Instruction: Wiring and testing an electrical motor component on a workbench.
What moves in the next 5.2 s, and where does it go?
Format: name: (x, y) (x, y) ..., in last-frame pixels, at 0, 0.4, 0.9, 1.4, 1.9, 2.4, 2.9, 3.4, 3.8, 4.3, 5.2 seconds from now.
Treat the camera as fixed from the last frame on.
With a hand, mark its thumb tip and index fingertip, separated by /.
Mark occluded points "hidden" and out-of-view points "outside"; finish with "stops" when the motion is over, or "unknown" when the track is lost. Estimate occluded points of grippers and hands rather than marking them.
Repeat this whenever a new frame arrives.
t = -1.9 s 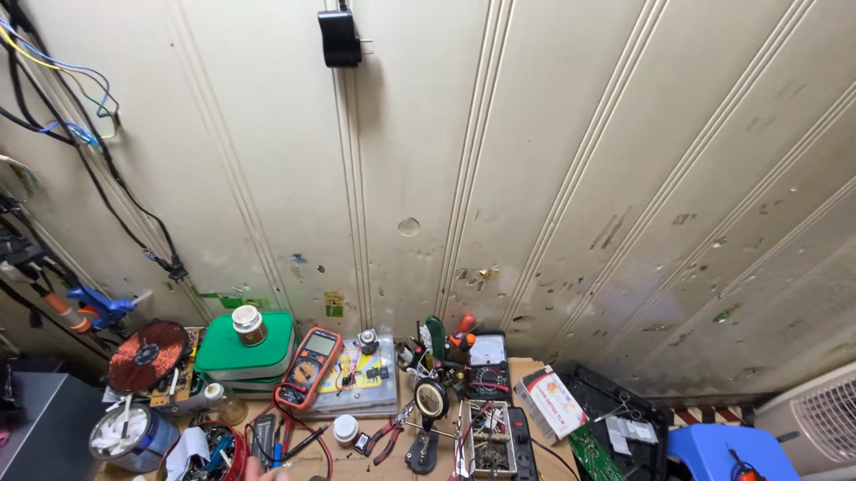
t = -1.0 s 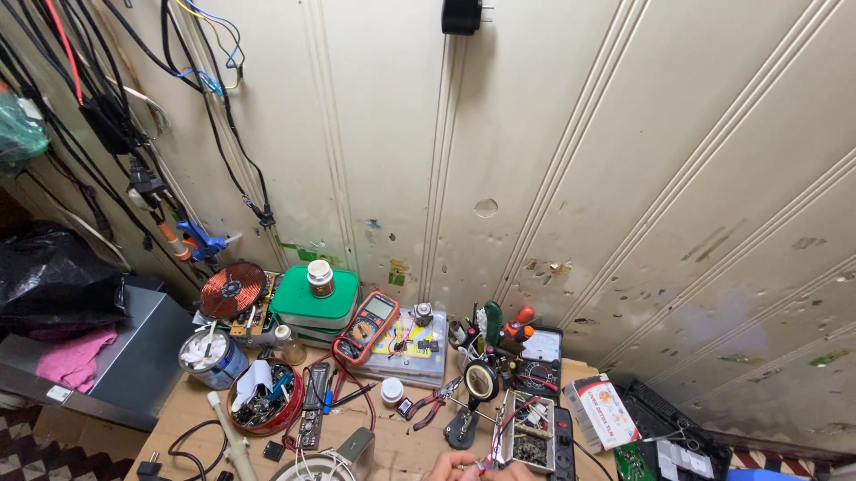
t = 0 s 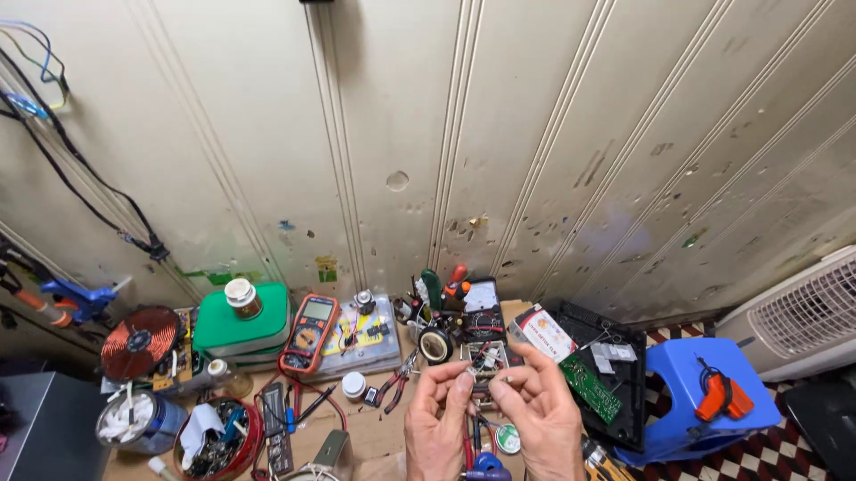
small metal component with short wire leads: (481, 374) (477, 344) (490, 354) (464, 353) (449, 354) (428, 334) (427, 339) (422, 334) (420, 336) (411, 343) (418, 344)
left hand: (469, 382)/(469, 369) (467, 357)/(469, 345) (468, 356)/(471, 344) (450, 366)/(449, 349) (434, 362)/(428, 345) (411, 349)/(404, 331) (411, 353)/(406, 335) (411, 351)/(406, 336) (413, 351)/(408, 337) (381, 361)/(375, 347) (387, 367)/(398, 346)
right hand: (503, 388)/(520, 355) (485, 361)/(485, 348) (523, 356)/(493, 350) (485, 358)/(475, 356) (459, 355)/(450, 349) (444, 336)/(434, 334) (445, 330)/(435, 323) (428, 348)/(426, 334) (428, 351)/(431, 339) (445, 342)/(435, 328) (442, 351)/(436, 331)

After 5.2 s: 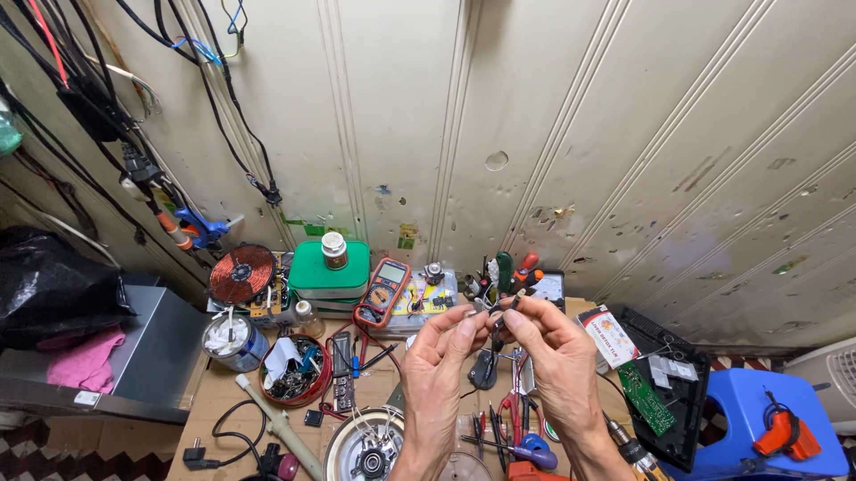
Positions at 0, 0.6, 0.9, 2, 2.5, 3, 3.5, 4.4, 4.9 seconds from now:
small metal component with short wire leads: (491, 310) (480, 347) (496, 363) (522, 419) (517, 434) (501, 442) (465, 448) (421, 460) (460, 438)
left hand: (465, 323)/(471, 310) (439, 372)/(445, 360) (457, 408)/(454, 394) (515, 447)/(508, 434) (504, 451)/(503, 447) (495, 459)/(496, 455) (458, 475)/outside (406, 477)/(417, 474) (451, 455)/(457, 445)
right hand: (512, 320)/(506, 303) (502, 335)/(485, 322) (519, 359)/(500, 345) (529, 429)/(522, 430) (536, 432)/(521, 429) (518, 432)/(505, 430) (476, 442)/(464, 429) (440, 460)/(429, 456) (474, 449)/(460, 452)

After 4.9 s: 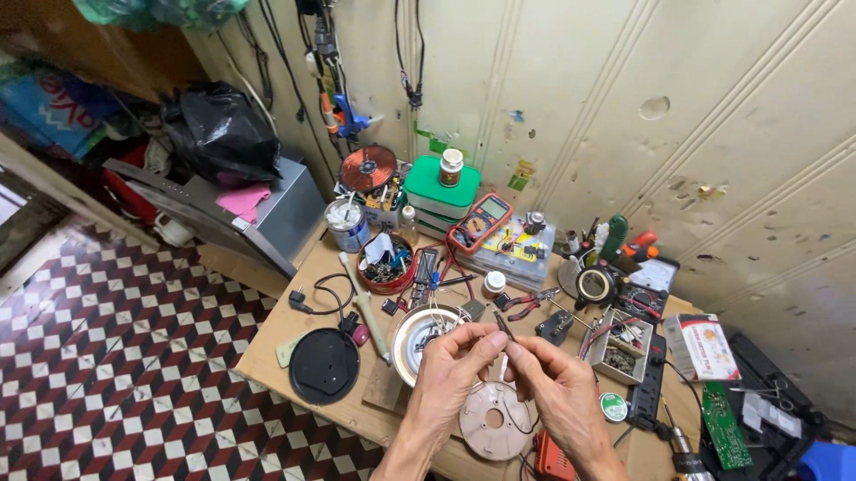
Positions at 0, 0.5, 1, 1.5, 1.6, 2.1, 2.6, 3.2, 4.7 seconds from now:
small metal component with short wire leads: (507, 335) (526, 337) (544, 336) (545, 336) (544, 337) (548, 335) (548, 340) (548, 349) (566, 344)
left hand: (497, 339)/(503, 338) (521, 337)/(527, 330) (538, 331)/(543, 326) (541, 331)/(544, 326) (540, 330)/(542, 325) (545, 327)/(548, 324) (545, 321)/(549, 324) (544, 321)/(546, 324) (563, 338)/(562, 345)
right hand: (515, 350)/(502, 352) (531, 358)/(521, 352) (542, 357)/(538, 350) (547, 355)/(545, 344) (547, 355)/(543, 345) (549, 353)/(544, 344) (552, 351)/(538, 356) (557, 360)/(544, 361) (572, 353)/(567, 346)

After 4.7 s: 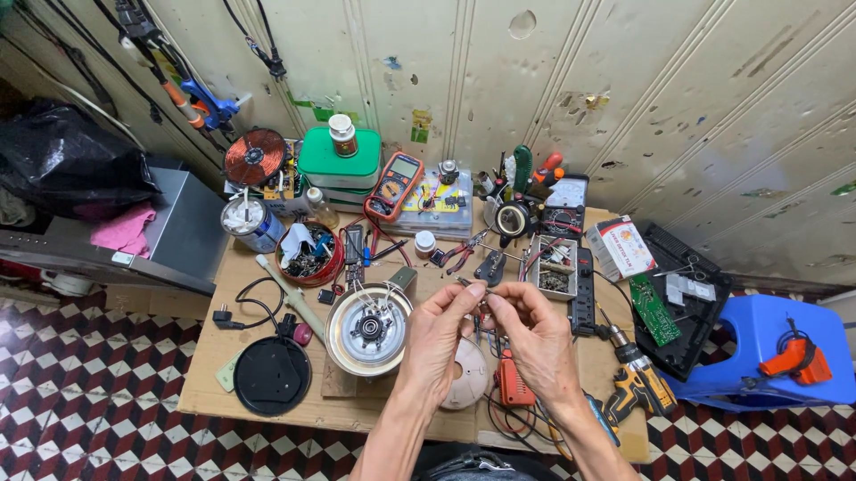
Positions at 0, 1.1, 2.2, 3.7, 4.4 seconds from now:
small metal component with short wire leads: (484, 295) (350, 310) (312, 331) (419, 307) (492, 303)
left hand: (478, 292)/(480, 298) (325, 324)/(341, 323) (287, 342)/(306, 338) (399, 307)/(414, 316) (480, 308)/(486, 302)
right hand: (492, 302)/(488, 296) (370, 311)/(366, 301) (334, 332)/(330, 320) (437, 316)/(436, 311) (507, 314)/(503, 310)

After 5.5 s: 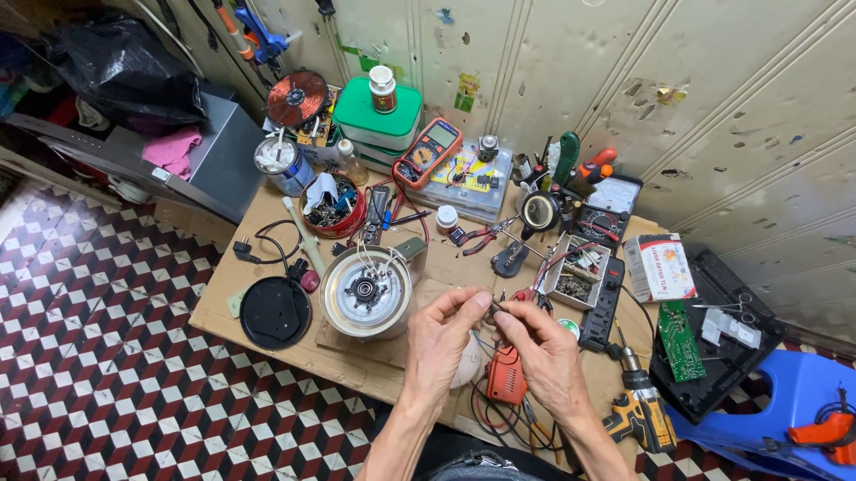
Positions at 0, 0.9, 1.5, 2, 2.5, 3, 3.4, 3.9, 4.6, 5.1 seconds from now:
small metal component with short wire leads: (495, 306) (538, 304) (504, 326) (499, 324) (518, 307) (518, 309) (498, 316) (499, 352) (525, 331) (504, 345)
left hand: (485, 301)/(486, 296) (432, 297)/(453, 299) (476, 333)/(491, 324) (471, 303)/(486, 298) (509, 305)/(523, 296) (502, 290)/(518, 288) (466, 296)/(477, 286) (440, 338)/(459, 332) (529, 323)/(527, 313) (497, 357)/(505, 360)
right hand: (501, 322)/(493, 311) (543, 317)/(532, 311) (517, 343)/(508, 337) (515, 356)/(507, 344) (532, 348)/(520, 336) (528, 351)/(521, 335) (556, 328)/(519, 314) (566, 304)/(537, 305) (517, 337)/(515, 360) (519, 349)/(512, 332)

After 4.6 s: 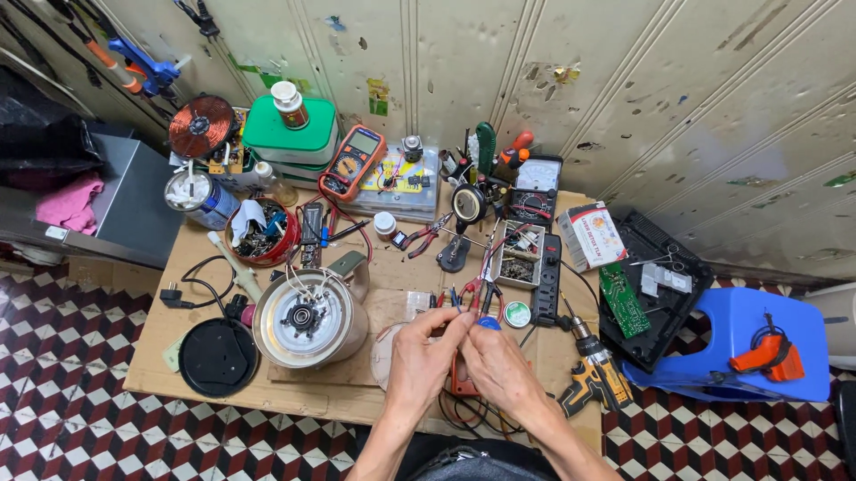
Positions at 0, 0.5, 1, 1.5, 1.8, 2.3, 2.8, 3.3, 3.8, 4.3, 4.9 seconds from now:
small metal component with short wire leads: (468, 327) (453, 344) (454, 334) (444, 331) (450, 336) (449, 337) (457, 332) (454, 332) (460, 334) stops
left hand: (467, 321)/(465, 311) (447, 358)/(457, 359) (445, 344)/(453, 348) (446, 342)/(450, 347) (450, 342)/(452, 341) (449, 339)/(451, 344) (456, 341)/(457, 341) (447, 342)/(465, 354) (453, 341)/(453, 332) stops
right hand: (464, 334)/(467, 356) (467, 346)/(460, 329) (476, 337)/(475, 311) (467, 345)/(465, 329) (473, 342)/(469, 352) (467, 347)/(467, 333) (482, 332)/(478, 344) (468, 337)/(464, 324) (480, 333)/(480, 334) (482, 336)/(478, 316) (476, 346)/(478, 326)

